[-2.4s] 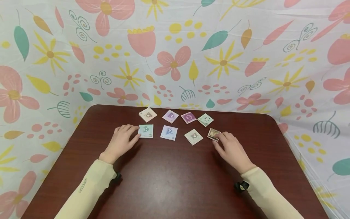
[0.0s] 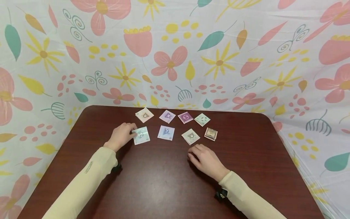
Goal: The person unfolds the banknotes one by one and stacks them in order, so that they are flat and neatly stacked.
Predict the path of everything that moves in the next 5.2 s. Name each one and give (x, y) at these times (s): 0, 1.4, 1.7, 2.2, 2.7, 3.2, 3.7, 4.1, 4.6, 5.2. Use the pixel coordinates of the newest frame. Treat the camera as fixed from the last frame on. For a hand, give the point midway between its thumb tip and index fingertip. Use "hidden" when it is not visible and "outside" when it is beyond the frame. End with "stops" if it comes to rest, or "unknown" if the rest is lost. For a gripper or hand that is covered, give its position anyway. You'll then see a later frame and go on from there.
green 50 banknote: (141, 136) (172, 146) (175, 148) (179, 152) (181, 154) (180, 160) (182, 164) (183, 162) (186, 161) (183, 161)
left hand: (142, 133) (170, 147) (173, 151) (176, 156) (176, 152) (183, 149) (182, 153) (178, 153) (178, 157) (172, 157)
right hand: (194, 154) (190, 147) (189, 148) (192, 145) (193, 148) (190, 152) (190, 152) (193, 153) (197, 152) (202, 150)

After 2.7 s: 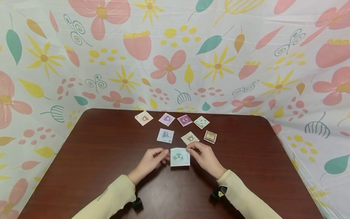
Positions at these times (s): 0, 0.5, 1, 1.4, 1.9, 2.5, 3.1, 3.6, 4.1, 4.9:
green 50 banknote: (180, 157) (180, 163) (181, 166) (183, 165) (185, 164) (182, 164) (177, 163) stops
left hand: (175, 154) (182, 152) (181, 155) (177, 156) (177, 159) (171, 159) (167, 157) (168, 160) (168, 161) (149, 132)
right hand: (192, 150) (189, 154) (190, 154) (193, 155) (197, 154) (201, 152) (198, 159) (197, 161) stops

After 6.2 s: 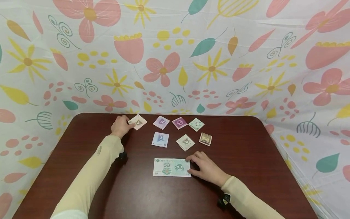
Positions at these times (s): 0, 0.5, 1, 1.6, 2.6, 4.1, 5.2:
pale pink 20 banknote: (138, 122) (138, 122) (137, 122) (136, 126) (163, 160) (174, 170) (174, 166)
left hand: (137, 123) (135, 124) (134, 123) (133, 123) (161, 151) (174, 160) (174, 159)
right hand: (193, 166) (193, 166) (193, 166) (193, 166) (192, 163) (187, 160) (187, 157)

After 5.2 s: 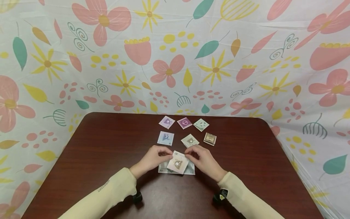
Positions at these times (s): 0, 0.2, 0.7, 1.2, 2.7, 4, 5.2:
pale pink 20 banknote: (178, 162) (178, 162) (180, 154) (179, 155) (179, 155) (175, 159) (178, 159)
left hand: (179, 156) (180, 155) (177, 153) (177, 151) (177, 151) (174, 143) (169, 149)
right hand: (191, 155) (190, 156) (193, 152) (192, 152) (193, 151) (192, 155) (199, 153)

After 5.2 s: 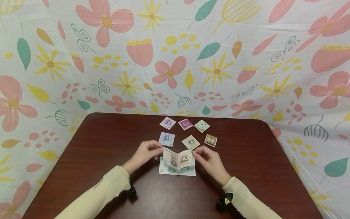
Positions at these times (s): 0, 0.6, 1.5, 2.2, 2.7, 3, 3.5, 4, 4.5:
pale pink 20 banknote: (179, 159) (178, 159) (177, 164) stops
left hand: (169, 150) (165, 152) (168, 158) (168, 160) (168, 161) (168, 161) (169, 164) (168, 161) (167, 146)
right hand: (199, 154) (201, 155) (198, 162) (198, 164) stops

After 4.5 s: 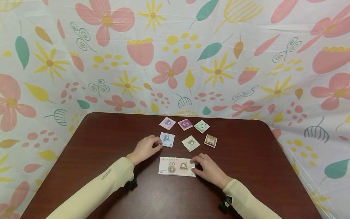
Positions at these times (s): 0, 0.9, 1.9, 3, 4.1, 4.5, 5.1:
blue banknote: (167, 140) (167, 140) (167, 141) (164, 141) (174, 149) (178, 153) (180, 156)
left hand: (167, 146) (169, 134) (167, 136) (163, 140) (172, 152) (175, 155) (178, 160)
right hand: (197, 167) (198, 167) (197, 166) (198, 166) (196, 161) (195, 153) (194, 154)

